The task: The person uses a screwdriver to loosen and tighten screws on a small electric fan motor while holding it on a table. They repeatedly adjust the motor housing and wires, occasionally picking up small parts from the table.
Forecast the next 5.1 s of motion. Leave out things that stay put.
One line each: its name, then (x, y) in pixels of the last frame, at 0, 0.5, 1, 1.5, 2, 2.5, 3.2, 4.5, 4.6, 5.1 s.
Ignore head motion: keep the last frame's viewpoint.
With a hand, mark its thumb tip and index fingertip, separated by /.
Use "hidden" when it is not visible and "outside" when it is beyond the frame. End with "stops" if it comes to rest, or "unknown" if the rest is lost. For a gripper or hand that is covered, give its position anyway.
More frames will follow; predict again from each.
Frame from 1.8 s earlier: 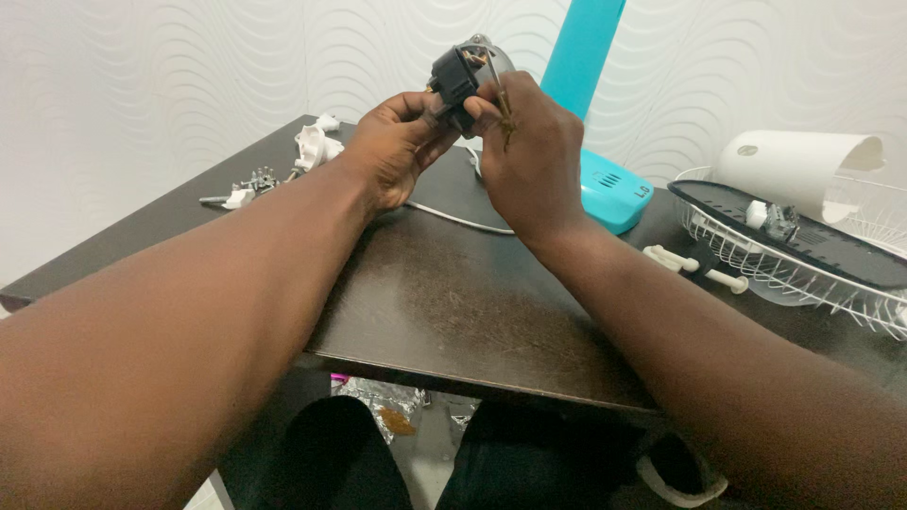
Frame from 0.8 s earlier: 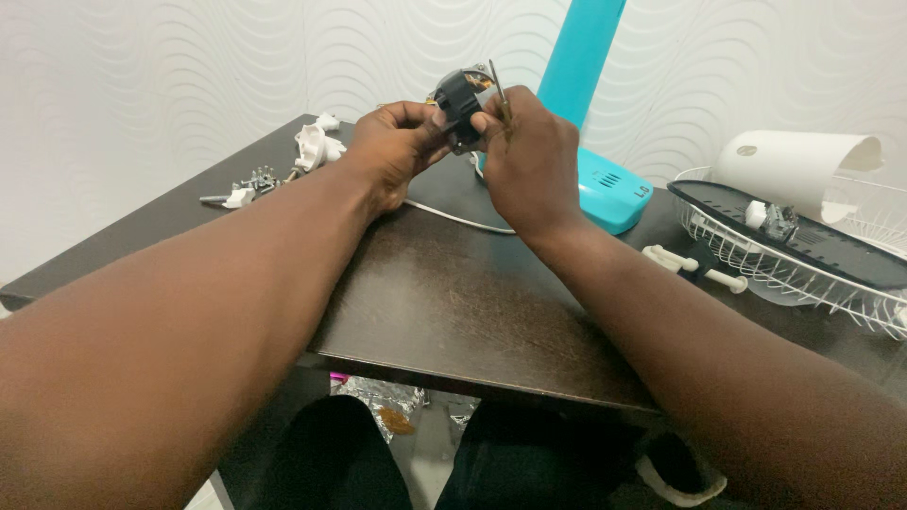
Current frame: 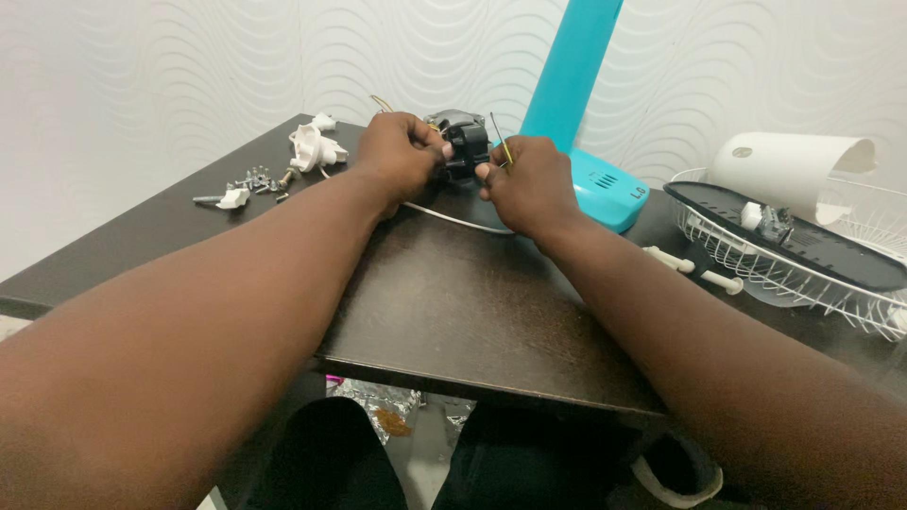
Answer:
small electric fan motor with black housing: (458, 144) (464, 146) (465, 147) (467, 149) (467, 150) (466, 152) (472, 152) (477, 156) stops
yellow-handled screwdriver: (507, 153) (517, 155) (535, 147) (533, 116) (532, 124) (528, 130) stops
left hand: (444, 152)/(438, 155) (455, 154)/(441, 158) (456, 153)/(443, 154) (459, 158)/(445, 157) (462, 159)/(445, 158) (459, 158)/(444, 153) (463, 156)/(451, 143) (472, 139)/(470, 136) (480, 143)/(475, 139) (485, 146)/(479, 147)
right hand: (481, 170)/(490, 173) (487, 179)/(499, 182) (501, 177)/(517, 177) (487, 130)/(494, 123) (480, 142)/(496, 130) (480, 145)/(492, 133) (480, 144)/(491, 142) (487, 135)/(486, 138) (486, 141)/(489, 145) (485, 149)/(495, 148)

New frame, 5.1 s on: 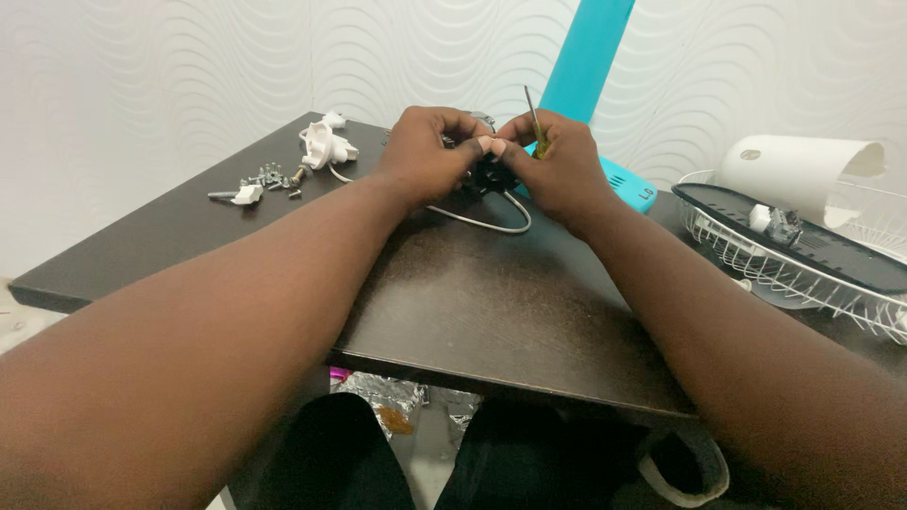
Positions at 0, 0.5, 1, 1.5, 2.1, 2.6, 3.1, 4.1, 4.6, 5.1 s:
small electric fan motor with black housing: (485, 154) (483, 152) (483, 154) (463, 147) (457, 134) stops
yellow-handled screwdriver: (539, 133) (540, 132) (538, 128) (503, 142) (479, 154) (477, 155) (470, 159) (463, 164) stops
left hand: (492, 142)/(486, 143) (470, 135)/(464, 134) (482, 135)/(482, 130) (453, 135)/(444, 134) (296, 163)/(292, 150) (284, 167)/(278, 156) (241, 118)/(238, 115) (267, 157)/(248, 162) (261, 158)/(244, 164) (259, 154)/(246, 157)
right hand: (492, 146)/(502, 144) (498, 143)/(508, 146) (497, 142)/(507, 141) (461, 152)/(471, 143) (442, 170)/(447, 163) (439, 170)/(446, 166) (433, 177)/(438, 176) (426, 187)/(431, 185) stops

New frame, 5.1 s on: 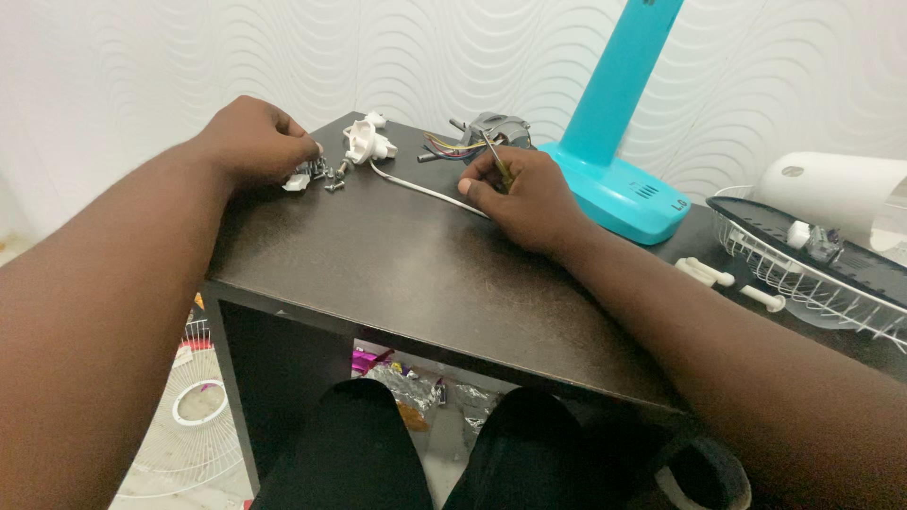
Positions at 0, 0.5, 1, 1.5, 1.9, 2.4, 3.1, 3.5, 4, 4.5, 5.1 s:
small electric fan motor with black housing: (497, 137) (497, 137) (502, 148) (511, 154) (514, 153) (514, 150) (503, 148) (508, 150) stops
yellow-handled screwdriver: (502, 167) (501, 166) (542, 154) (569, 140) (578, 134) (561, 144) (557, 139) (564, 141) (570, 134) stops
small metal screw: (319, 150) (337, 129) hidden hidden hidden hidden hidden hidden hidden hidden hidden
left hand: (311, 152)/(299, 154) (338, 116)/(330, 120) (493, 140)/(492, 151) (507, 162)/(501, 161) (518, 166)/(506, 165) (514, 150)/(502, 151) (524, 180)/(487, 158) (526, 202)/(484, 148) (527, 189)/(487, 140) (527, 186)/(493, 146) (526, 189)/(489, 153)
right hand: (463, 187)/(470, 186) (466, 186)/(473, 184) (498, 160)/(504, 158) (530, 147)/(540, 148) (539, 138)/(548, 141) (529, 147)/(543, 141) (530, 144)/(544, 145) (537, 143)/(551, 142) (541, 132)/(553, 133) (548, 130)/(556, 136) (546, 134)/(555, 140)

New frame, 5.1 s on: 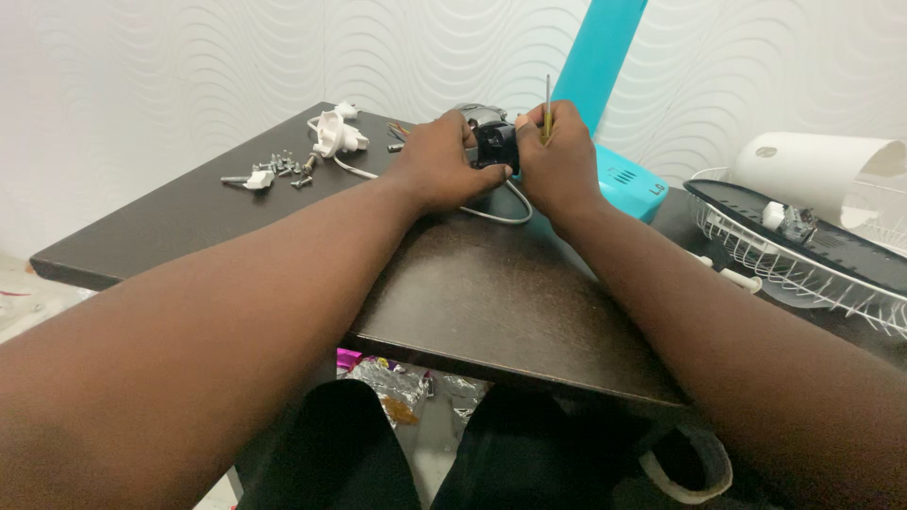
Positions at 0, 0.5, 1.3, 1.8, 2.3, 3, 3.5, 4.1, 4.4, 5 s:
small electric fan motor with black housing: (488, 137) (482, 125) (486, 140) (485, 143) (486, 144) (489, 145) (485, 140) (479, 132) (471, 130) (470, 129)
yellow-handled screwdriver: (547, 122) (544, 118) (539, 112) (525, 118) (526, 125) (552, 117) (544, 125) (532, 100) (509, 120) (520, 127)
left hand: (503, 177)/(464, 141) (501, 157)/(456, 141) (503, 180)/(465, 142) (501, 189)/(471, 136) (501, 187)/(472, 140) (502, 187)/(472, 136) (504, 181)/(469, 135) (495, 170)/(456, 131) (490, 165)/(449, 125) (488, 165)/(449, 128)
right hand: (521, 121)/(531, 127) (515, 119)/(526, 119) (510, 118)/(523, 109) (507, 134)/(520, 121) (510, 147)/(521, 134) (501, 135)/(519, 137) (499, 125)/(531, 129) (529, 115)/(525, 103) (504, 132)/(523, 110) (517, 133)/(516, 115)

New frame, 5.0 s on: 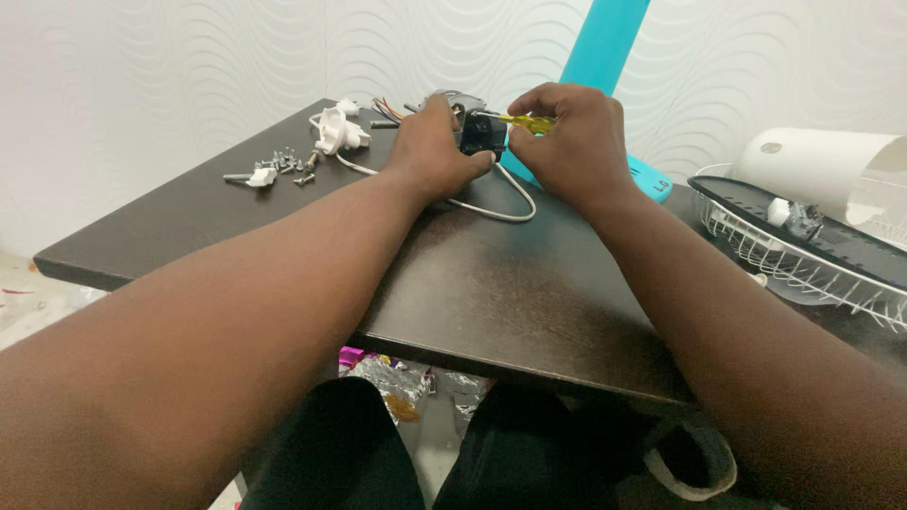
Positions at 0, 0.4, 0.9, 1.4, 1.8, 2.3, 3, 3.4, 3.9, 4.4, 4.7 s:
yellow-handled screwdriver: (522, 122) (519, 123) (514, 126) (517, 125) (505, 127) (504, 126) (515, 126) (515, 123) (503, 127) (522, 127) (501, 124)
right hand: (518, 128)/(517, 110) (506, 127)/(509, 110) (505, 137)/(521, 120) (503, 128)/(528, 124) (510, 126)/(526, 137) (510, 122)/(524, 136) (505, 132)/(531, 135) (500, 124)/(530, 125) (512, 128)/(534, 160) (502, 125)/(536, 132) (510, 125)/(535, 147)

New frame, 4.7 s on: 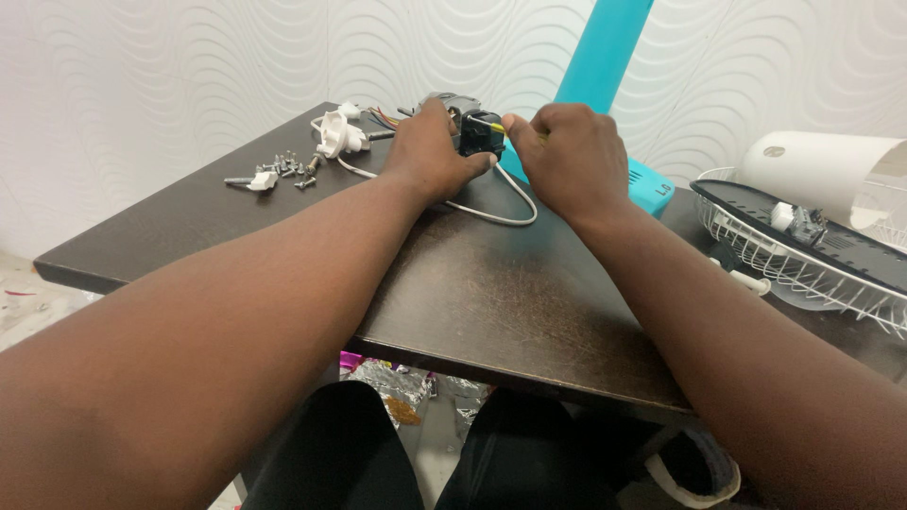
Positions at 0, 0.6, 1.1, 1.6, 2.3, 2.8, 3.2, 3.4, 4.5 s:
small electric fan motor with black housing: (466, 126) (467, 125) (465, 126) (465, 126) (467, 126) (467, 126) (465, 125) (466, 127) (466, 104)
yellow-handled screwdriver: (502, 129) (519, 136) (515, 133) (513, 132) (501, 132) (514, 134) (511, 132) (510, 134) (551, 100)
left hand: (490, 164)/(445, 124) (489, 168)/(447, 129) (489, 164)/(446, 124) (488, 165)/(445, 125) (490, 167)/(446, 130) (491, 169)/(448, 132) (491, 165)/(446, 128) (491, 168)/(447, 128) (476, 93)/(451, 118)
right hand: (511, 130)/(536, 151) (501, 130)/(530, 149) (503, 140)/(531, 130) (509, 137)/(528, 127) (510, 129)/(534, 159) (505, 140)/(531, 132) (502, 132)/(522, 143) (500, 128)/(518, 144) (520, 103)/(525, 130)

